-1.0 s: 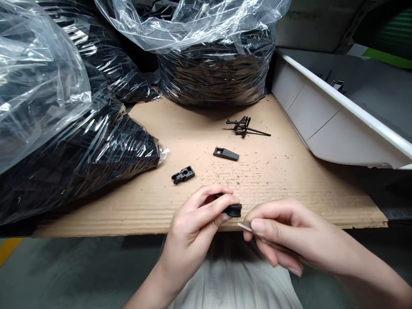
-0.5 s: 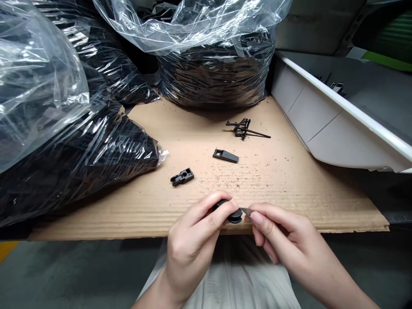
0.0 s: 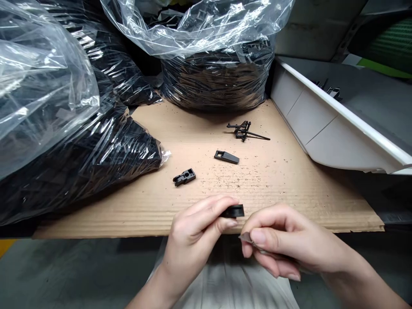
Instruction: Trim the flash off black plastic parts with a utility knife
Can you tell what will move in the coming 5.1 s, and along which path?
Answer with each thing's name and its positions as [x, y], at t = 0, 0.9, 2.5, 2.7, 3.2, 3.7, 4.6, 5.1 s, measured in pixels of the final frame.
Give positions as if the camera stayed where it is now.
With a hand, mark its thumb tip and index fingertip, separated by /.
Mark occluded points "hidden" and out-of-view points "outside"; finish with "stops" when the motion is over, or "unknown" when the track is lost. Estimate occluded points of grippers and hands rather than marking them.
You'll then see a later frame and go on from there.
utility knife: [251, 241] [240, 203] [257, 203] [266, 214] [242, 212] [241, 211] [241, 208] [262, 212]
chunky black plastic part: [233, 211] [229, 200] hidden hidden hidden hidden hidden hidden
chunky black plastic part: [184, 178] [184, 178] [184, 178] [186, 176] [227, 203] [228, 204] [229, 209] [236, 209]
left hand: [230, 216]/[241, 204] [234, 211]/[235, 197] unknown
right hand: [244, 239]/[246, 267] [243, 209]/[241, 228] [247, 212]/[238, 200] [262, 220]/[246, 198] [250, 223]/[236, 216] [249, 221]/[237, 216] [247, 210]/[243, 227] [246, 216]/[247, 220]

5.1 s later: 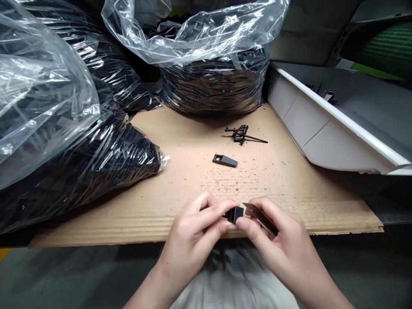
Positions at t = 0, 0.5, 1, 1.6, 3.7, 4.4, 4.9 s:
utility knife: [260, 217] [240, 211] [236, 216] [246, 219] [250, 177] [236, 204] [234, 205]
chunky black plastic part: [234, 214] [220, 210] [220, 215] [222, 219] hidden hidden hidden
flat tapered black plastic part: [225, 160] [225, 160] [225, 160] [225, 160] [224, 171] [220, 206] [221, 206]
left hand: [226, 219]/[238, 207] [224, 215]/[227, 204] [224, 219]/[231, 214] [217, 221]/[231, 215] [198, 205]/[206, 191] [217, 213]/[224, 209] [217, 213]/[223, 213]
right hand: [245, 222]/[246, 225] [250, 223]/[239, 213] [244, 222]/[234, 231] [240, 225]/[245, 251] [228, 183]/[231, 191] [243, 208]/[237, 214] [242, 209]/[240, 222]

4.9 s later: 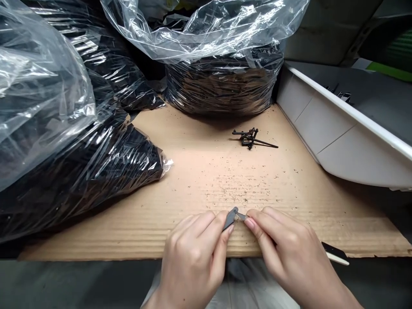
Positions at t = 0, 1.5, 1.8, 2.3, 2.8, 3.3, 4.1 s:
utility knife: [244, 217] [277, 281] [264, 219] [246, 208] [243, 237] [255, 217] [250, 243]
flat tapered black plastic part: [230, 218] [241, 223] [226, 218] [230, 228] [227, 232] [228, 240] [230, 243]
left hand: [226, 227]/[232, 227] [238, 222]/[237, 204] [237, 221]/[243, 214] [241, 228]/[244, 241] [226, 223]/[233, 247] [227, 226]/[233, 253] [229, 231]/[235, 261]
right hand: [253, 223]/[250, 237] [249, 250]/[239, 246] [267, 241]/[251, 218] [257, 216]/[247, 221] [254, 245]/[245, 265] [263, 222]/[253, 233] [252, 239]/[275, 286]

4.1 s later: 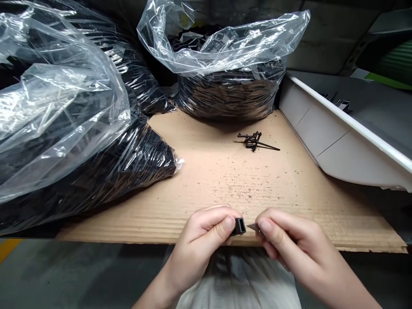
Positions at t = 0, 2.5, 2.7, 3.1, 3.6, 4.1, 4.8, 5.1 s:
utility knife: [255, 227] outside [303, 187] [275, 189] [306, 164] [267, 218] [276, 219] [262, 217]
black plastic sprue: hidden [330, 104] [247, 191] [230, 185] [269, 142] [286, 148] stops
chunky black plastic part: hidden [302, 123] [233, 214] [228, 201] [233, 199] [246, 210] [247, 217] [249, 217]
chunky black plastic part: hidden [310, 80] [224, 187] [219, 186] stops
flat tapered black plastic part: hidden [396, 102] [273, 190] [258, 173] stops
right hand: [256, 224]/[276, 261] [402, 43]/[365, 49] [259, 177]/[251, 166] [229, 189]/[223, 190] [290, 132]/[288, 127] [273, 224]/[258, 216] [283, 227]/[270, 221] [269, 220]/[261, 227]

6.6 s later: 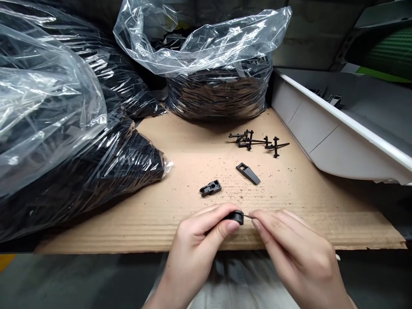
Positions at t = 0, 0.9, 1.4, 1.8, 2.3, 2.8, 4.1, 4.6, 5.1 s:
utility knife: [250, 217] [258, 220] [254, 226] [258, 259] [246, 222] [243, 225] [244, 221] [241, 224] [244, 221]
chunky black plastic part: [235, 217] [237, 226] [242, 233] [236, 227] [233, 216] [233, 218] [235, 217] [235, 215] [237, 213]
left hand: [235, 223]/[244, 211] [230, 230]/[244, 220] [232, 237]/[250, 227] [231, 231]/[244, 221] [234, 228]/[234, 208] [233, 230]/[235, 212] [230, 216]/[242, 213] stops
right hand: [262, 229]/[249, 222] [262, 224]/[268, 253] [256, 228]/[279, 259] [257, 261]/[259, 289] [254, 240]/[242, 221] [255, 235]/[244, 254] [252, 236]/[242, 221] [248, 236]/[236, 222] [252, 236]/[241, 224]

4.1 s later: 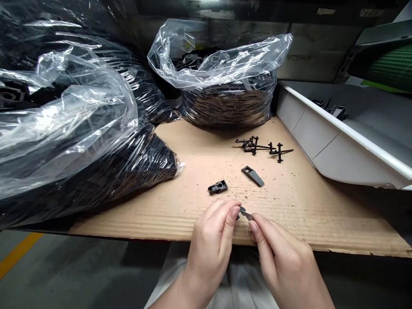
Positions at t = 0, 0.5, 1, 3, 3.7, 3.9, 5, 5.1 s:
utility knife: [248, 216] [245, 219] [248, 216] [278, 235] [249, 224] [250, 224] [252, 219] [252, 218]
chunky black plastic part: [218, 187] [218, 187] [218, 187] [218, 187] [234, 212] [236, 214] [238, 219] [239, 219]
left hand: [235, 210]/[246, 208] [234, 210]/[245, 211] [236, 208]/[246, 209] [180, 188]/[188, 185] [237, 221]/[243, 211] [234, 223]/[243, 210] [233, 224]/[248, 210] [233, 225]/[248, 212]
right hand: [255, 230]/[247, 217] [252, 229]/[241, 218] [255, 228]/[245, 219] [267, 220]/[251, 212] [257, 234]/[241, 226] [257, 233]/[242, 227] [259, 221]/[257, 240] [259, 219]/[256, 237]

